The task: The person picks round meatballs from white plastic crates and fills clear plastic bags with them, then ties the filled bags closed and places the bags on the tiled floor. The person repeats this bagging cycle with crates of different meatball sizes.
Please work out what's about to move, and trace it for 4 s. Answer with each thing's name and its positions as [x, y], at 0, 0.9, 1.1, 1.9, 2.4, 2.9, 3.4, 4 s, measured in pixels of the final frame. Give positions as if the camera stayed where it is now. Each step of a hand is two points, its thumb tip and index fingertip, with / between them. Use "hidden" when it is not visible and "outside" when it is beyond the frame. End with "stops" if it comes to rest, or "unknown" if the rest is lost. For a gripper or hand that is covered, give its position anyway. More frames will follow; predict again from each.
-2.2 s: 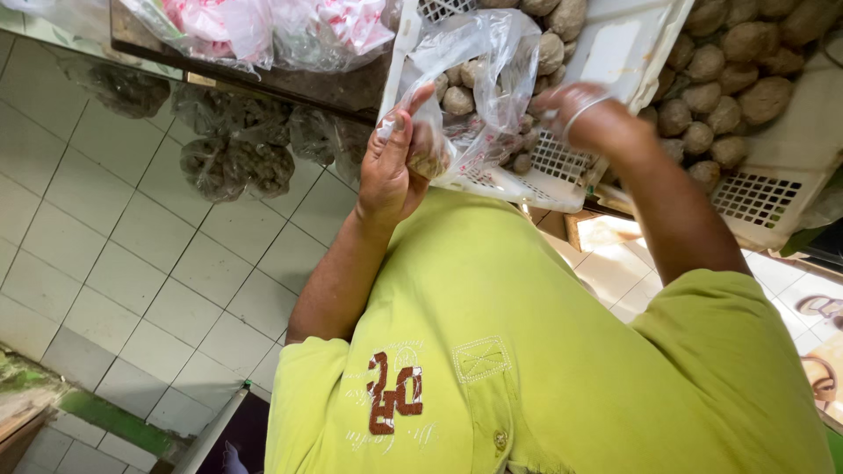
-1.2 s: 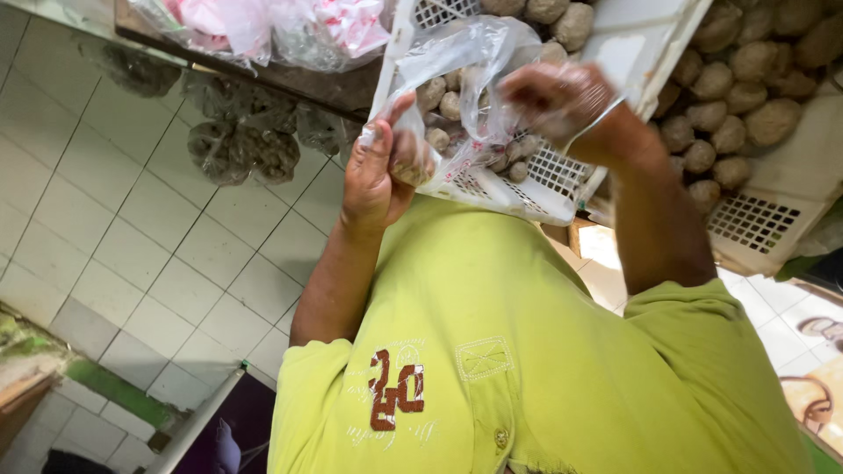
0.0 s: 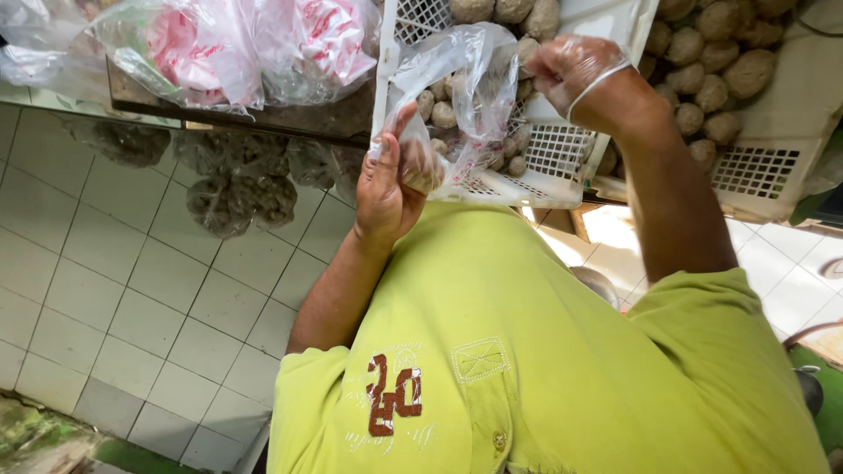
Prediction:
small meatball: hidden [545, 104] [454, 116] hidden hidden hidden hidden hidden
right hand: [546, 85]/[539, 80] [525, 125]/[528, 120] [458, 145]/[442, 103] [531, 83]/[533, 80] [467, 152]/[452, 118] [531, 94]/[531, 81] [533, 115]/[524, 113] [531, 100]/[524, 93]

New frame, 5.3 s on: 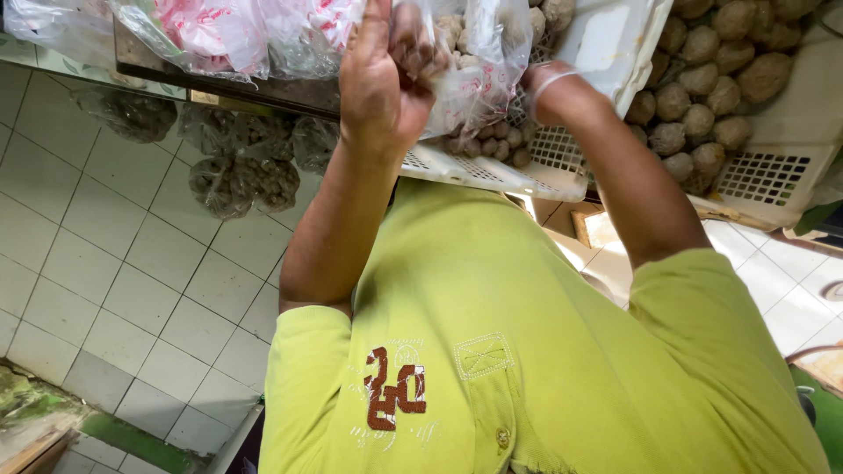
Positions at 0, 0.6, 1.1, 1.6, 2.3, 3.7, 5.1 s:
clear plastic bag with red print: [472, 59] [474, 56] outside outside outside outside [490, 7]
left hand: [370, 14]/outside [388, 33]/[428, 6] unknown
right hand: [543, 104]/[541, 99] [524, 62]/[501, 5] [649, 14]/outside [498, 111]/[483, 97] [485, 50]/[483, 38] [455, 128]/[454, 110] [459, 109]/[453, 98]

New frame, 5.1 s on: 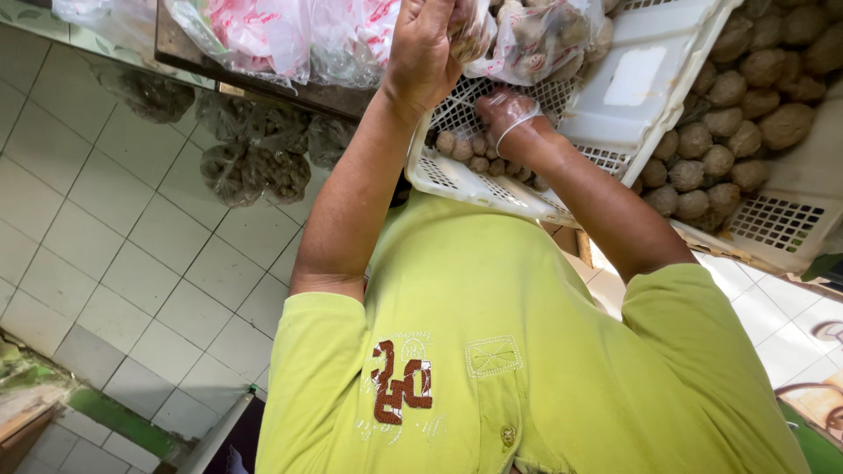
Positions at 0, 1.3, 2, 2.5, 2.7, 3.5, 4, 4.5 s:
clear plastic bag with red print: [537, 39] [515, 18] [533, 41] [518, 29] [528, 30] [508, 38] [533, 45] [509, 41]
left hand: outside/[452, 15] outside outside/[458, 19] outside/[449, 19] outside/[454, 19] outside/[465, 16] outside/[463, 13] outside/[469, 9]
right hand: [486, 126]/[481, 115] [558, 56]/[549, 39] [461, 150]/[457, 142] [526, 40]/outside [522, 91]/[522, 80] [523, 59]/[520, 27] [530, 136]/[515, 127] [532, 62]/[532, 38]

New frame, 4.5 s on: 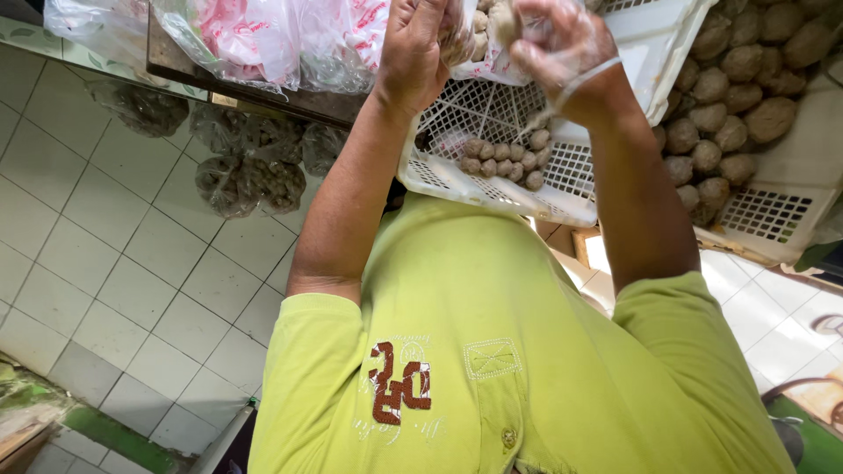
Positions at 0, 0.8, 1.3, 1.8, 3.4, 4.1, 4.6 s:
clear plastic bag with red print: [494, 42] [522, 41] [516, 50] [501, 54] [540, 112] [488, 126] [516, 122]
left hand: outside/[453, 11] outside/[454, 15] outside/[458, 13] outside/[449, 20] [484, 107]/[512, 103] [500, 112]/[522, 125] [468, 109]/[501, 95]
right hand: [517, 61]/[516, 38] [516, 114]/[513, 103] [547, 136]/[534, 123] [538, 74]/[530, 79] [666, 16]/[678, 18] outside unknown

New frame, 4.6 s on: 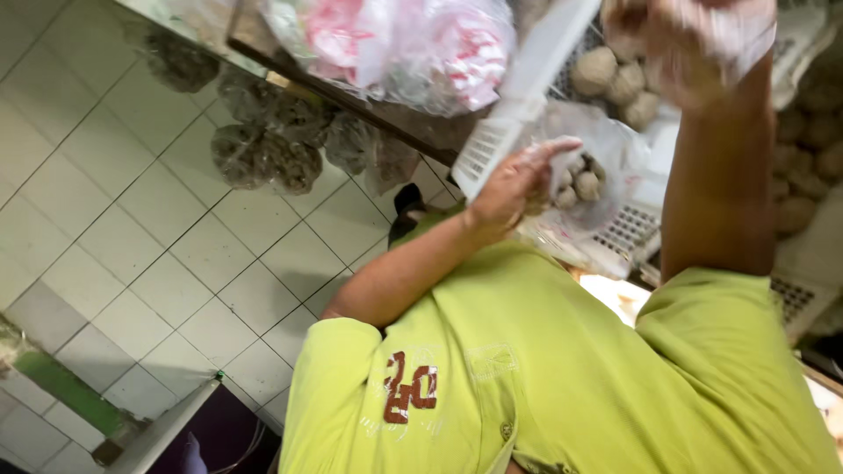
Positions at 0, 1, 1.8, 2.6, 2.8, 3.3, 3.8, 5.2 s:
clear plastic bag with red print: [586, 178] [584, 168] [577, 169] [581, 170] [580, 170] [577, 164] [621, 140] [590, 137]
left hand: [545, 156]/[576, 148] [531, 147]/[562, 142] [537, 144]/[568, 142] [539, 145]/[569, 145] [537, 147]/[568, 145] [554, 129]/[582, 132] [570, 67]/[558, 90] [546, 88]/[583, 92]

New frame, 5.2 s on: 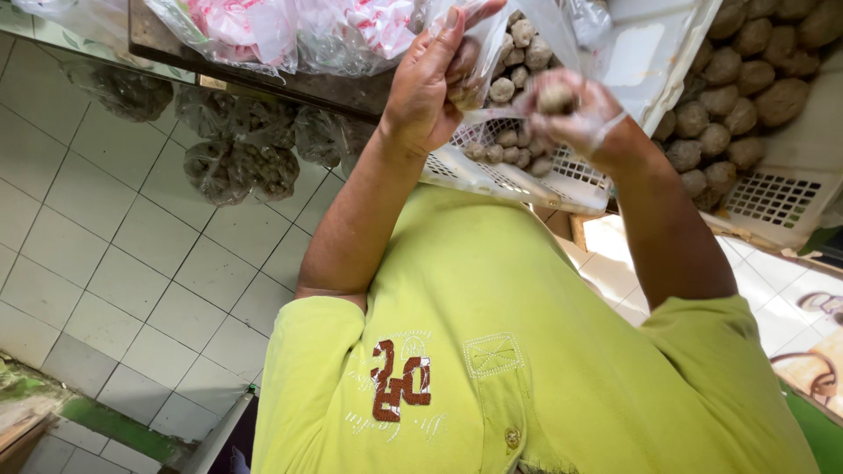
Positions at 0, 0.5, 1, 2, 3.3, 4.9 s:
clear plastic bag with red print: [516, 59] [527, 84] [531, 81] [531, 89] [528, 81] [548, 65]
left hand: [452, 13]/[497, 9] [447, 22]/[443, 61] [444, 24]/[442, 64] [444, 23]/[441, 67] [445, 21]/[473, 26] outside/[447, 4]
right hand: [532, 128]/[529, 99] [523, 154]/[508, 151] [523, 173]/[520, 165] [525, 145]/[516, 133] [534, 150]/[514, 136] [538, 154]/[526, 145]

